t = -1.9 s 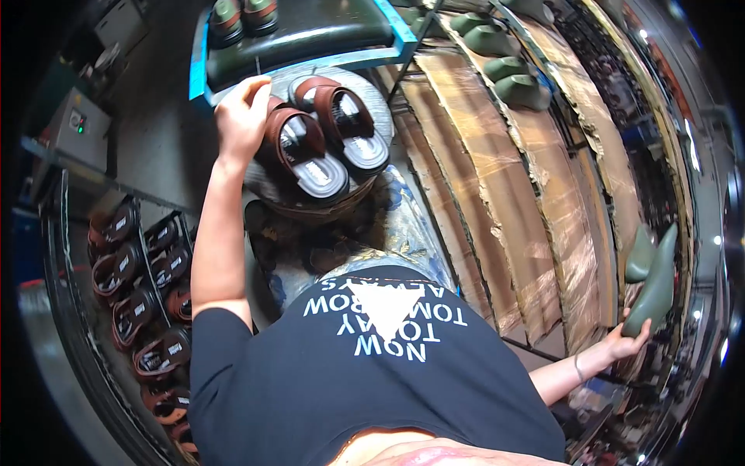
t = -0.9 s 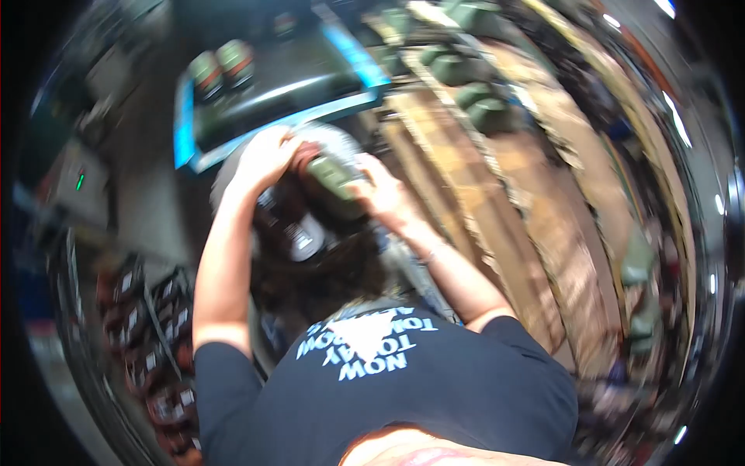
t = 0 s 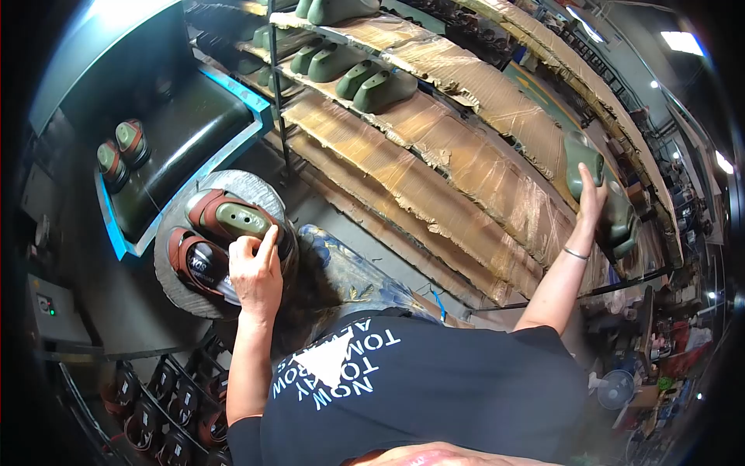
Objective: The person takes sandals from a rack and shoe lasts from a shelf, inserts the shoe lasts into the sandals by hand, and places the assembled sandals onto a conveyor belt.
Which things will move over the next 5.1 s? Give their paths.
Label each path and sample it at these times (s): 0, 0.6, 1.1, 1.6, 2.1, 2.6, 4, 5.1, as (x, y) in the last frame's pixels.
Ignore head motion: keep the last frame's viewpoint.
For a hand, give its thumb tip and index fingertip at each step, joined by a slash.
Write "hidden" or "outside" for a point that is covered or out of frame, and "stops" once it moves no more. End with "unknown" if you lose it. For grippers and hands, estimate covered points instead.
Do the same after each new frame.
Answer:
brown sandal: (227, 216) (227, 216) (227, 216) (227, 216) (219, 201) (166, 118) (172, 105) (172, 105)
brown sandal: (200, 262) (217, 261) (210, 263) (182, 284) (188, 243) (153, 130) (148, 119) (148, 119)
green shoe last: (242, 220) (242, 220) (242, 220) (242, 220) (236, 209) (160, 115) (169, 98) (169, 98)
green shoe last: (582, 165) (344, 216) (214, 276) (205, 273) (209, 238) (155, 122) (145, 111) (145, 111)
left hand: (271, 250)/(273, 229) (162, 224)/(157, 217) (168, 247)/(165, 239) (246, 302)/(223, 297) (238, 275)/(201, 260) (175, 277)/(156, 265) unknown
right hand: (585, 164)/(596, 162) (408, 215)/(378, 165) (223, 295)/(202, 273) (221, 266)/(214, 260) (238, 259)/(234, 235) (155, 137)/(165, 120) (175, 373)/(165, 370) (622, 236)/(630, 238)

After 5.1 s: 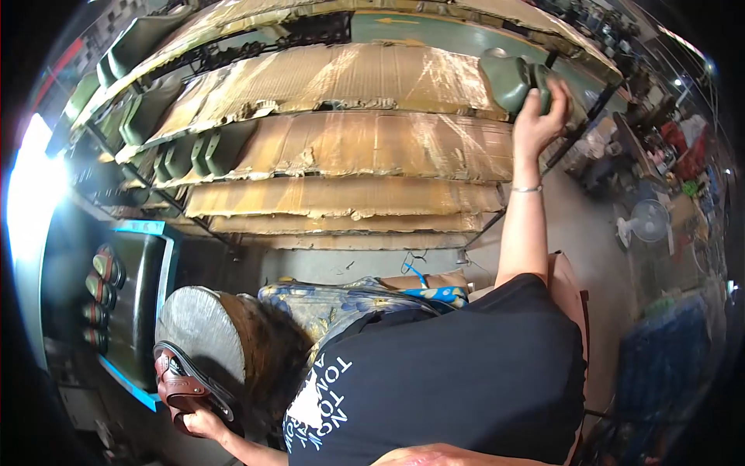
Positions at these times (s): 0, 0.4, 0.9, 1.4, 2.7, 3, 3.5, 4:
brown sandal: (190, 382) (205, 356) (196, 321) (192, 324) (189, 329) stops
brown sandal: (178, 402) (188, 386) (197, 371) (197, 371) (197, 371) (196, 375) (194, 376) (206, 364)
green shoe last: (540, 89) (543, 86) (258, 264) (187, 326) stops
green shoe last: (504, 79) (504, 79) (504, 79) (504, 79) (504, 79) (508, 75) (352, 80) (207, 358)
left hand: (184, 397)/(186, 403) (196, 374)/(194, 376) (155, 353)/(148, 346) (169, 354)/(163, 339) (211, 350)/(197, 347) (194, 375)/(184, 372) (162, 395)/(157, 393) (160, 376)/(162, 367)
right hand: (530, 89)/(541, 85) (546, 76)/(546, 77) (293, 237)/(272, 205) (205, 342)/(177, 306) (298, 153)/(295, 148) (501, 77)/(526, 70) (402, 92)/(377, 69) (207, 373)/(181, 356)

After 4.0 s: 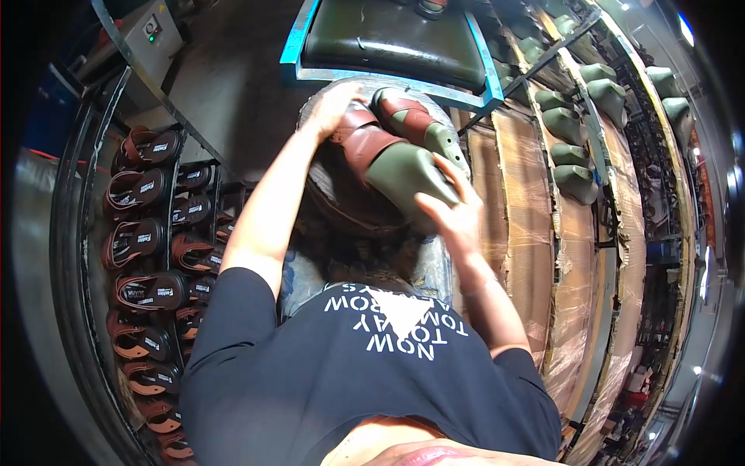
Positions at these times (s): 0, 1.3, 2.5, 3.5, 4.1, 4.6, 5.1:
brown sandal: (417, 128) (419, 92) (381, 1) stops
brown sandal: (367, 149) (377, 96) outside stops
brown sandal: hidden hidden (223, 145) (407, 150) (409, 143) (409, 143) (403, 142)
brown sandal: hidden hidden (167, 156) (364, 153) (371, 147) (363, 146) (363, 146)
green shoe last: (442, 142) (429, 109) outside stops
green shoe last: (407, 177) (397, 113) outside stops
green shoe last: hidden hidden hidden (609, 104) (609, 104) (622, 107) (503, 211)
left hand: (354, 90)/(360, 90) (386, 158)/(380, 142) (199, 169)/(185, 162) (401, 174)/(386, 149) (407, 188)/(395, 150) (384, 172)/(392, 155) (356, 91)/(357, 77)
right hand: (422, 201)/(436, 162) (393, 145)/(420, 117) (502, 159)/(500, 153) (560, 160)/(591, 183) (587, 117)/(612, 122) (624, 107)/(622, 106) (560, 239)/(546, 214)

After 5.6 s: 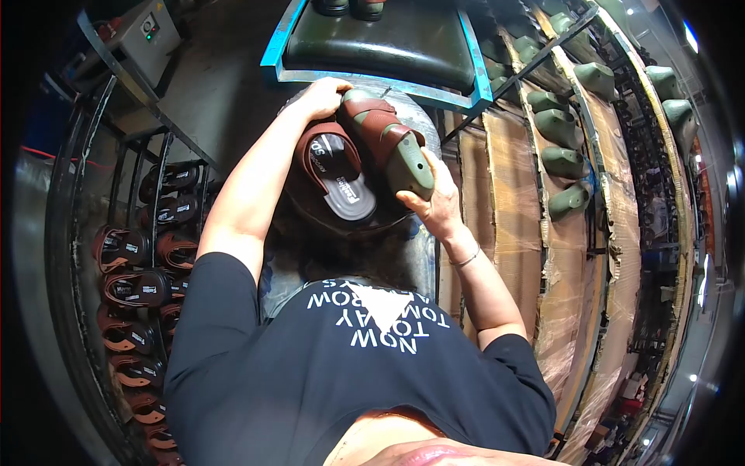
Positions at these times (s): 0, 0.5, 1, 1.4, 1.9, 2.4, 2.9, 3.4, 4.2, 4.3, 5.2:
brown sandal: (378, 134) (377, 127) (378, 135) (380, 137) (380, 137) (380, 137) (380, 137) (380, 137) (410, 64) (415, 43) (417, 10)
brown sandal: (334, 171) (334, 171) (334, 171) (334, 171) (334, 171) (325, 156) (317, 157) (300, 150) (370, 61) (375, 37) outside
brown sandal: hidden hidden hidden hidden hidden hidden hidden hidden hidden (162, 161) (170, 179)
brown sandal: hidden hidden hidden hidden hidden hidden hidden hidden hidden (158, 193) (163, 209)
green shoe last: (406, 163) (405, 156) (404, 151) (403, 152) (403, 152) (403, 152) (403, 152) (403, 152) (419, 73) (419, 54) (420, 3)
green shoe last: (595, 78) (595, 78) (595, 78) (599, 77) (607, 89) (415, 226) (329, 176) (324, 165) (385, 68) (386, 46) outside
left hand: (341, 98)/(352, 88) (420, 188)/(403, 151) (408, 210)/(414, 190) (342, 192)/(348, 172) (283, 150)/(287, 144) (310, 88)/(313, 86) (306, 114)/(305, 102) (349, 223)/(334, 199) (378, 124)/(376, 85) (372, 113)/(370, 76) (173, 178)/(161, 209)
right hand: (395, 197)/(430, 146) (446, 152)/(420, 123) (460, 149)/(439, 155) (588, 58)/(614, 82) (620, 108)/(612, 97) (479, 252)/(469, 203) (333, 197)/(340, 167) (364, 181)/(352, 170) (379, 100)/(404, 79) (378, 72)/(400, 53) (461, 118)/(460, 117)

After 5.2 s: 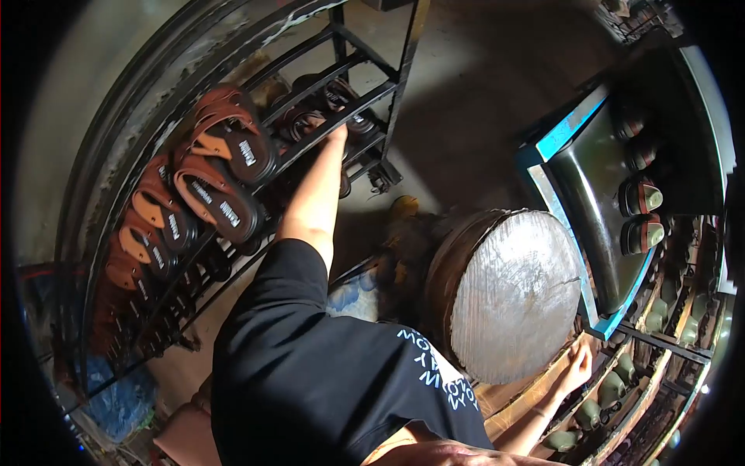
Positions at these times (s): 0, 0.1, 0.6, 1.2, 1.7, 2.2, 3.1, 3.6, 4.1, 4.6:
brown sandal: (340, 105) (338, 103) (366, 178) (505, 318) (537, 340) (543, 322) (560, 340) (549, 329) stops
brown sandal: (309, 128) (309, 123) (343, 159) (504, 303) (524, 365) (524, 365) (524, 365) (524, 365) (524, 365) (514, 328)
green shoe last: hidden hidden hidden hidden (529, 442) (546, 364) stops
left hand: (344, 109)/(304, 119) (336, 103)/(308, 115) (348, 176)/(350, 173) (505, 308)/(492, 295) (576, 277)/(590, 255) (559, 265)/(569, 262) (508, 397)/(526, 400) (506, 384)/(523, 385) (549, 233)/(558, 221) (552, 247)/(552, 235)
right hand: (583, 347)/(583, 341) (575, 363)/(573, 359) (622, 451)/(628, 453) unknown

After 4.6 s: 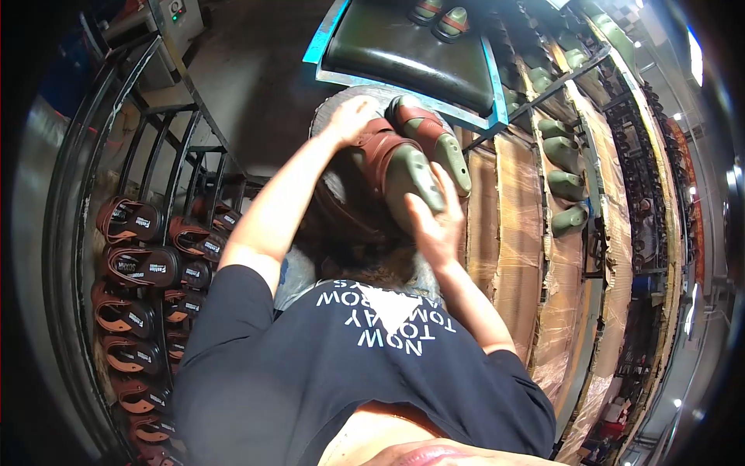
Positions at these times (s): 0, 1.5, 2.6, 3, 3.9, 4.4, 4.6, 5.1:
brown sandal: (428, 140) (398, 42) (399, 25) stops
brown sandal: (384, 161) (357, 47) (361, 13) stops
brown sandal: (129, 220) (129, 220) (128, 227) (178, 160) (424, 152) (377, 135) (383, 138) (412, 140)
brown sandal: (140, 266) (140, 266) (129, 267) (138, 179) (347, 162) stops
green shoe last: (569, 219) (569, 219) (569, 219) (569, 219) (566, 224) (456, 213) (418, 168) (425, 163)
green shoe last: (451, 161) (405, 39) (403, 17) stops
green shoe last: (412, 181) (385, 45) (365, 5) stops
left hand: (368, 99)/(368, 96) (288, 187)/(281, 177) (124, 228)/(110, 255) (164, 185)/(163, 191) (383, 169)/(387, 154) (338, 99)/(344, 89) (344, 104)/(355, 96) (422, 152)/(412, 132)
right hand: (416, 200)/(439, 169) (383, 70)/(401, 54) (458, 150)/(454, 146) (505, 184)/(500, 179) (565, 227)/(569, 227) (494, 243)/(494, 208) (422, 196)/(445, 160) (429, 151)/(429, 131)

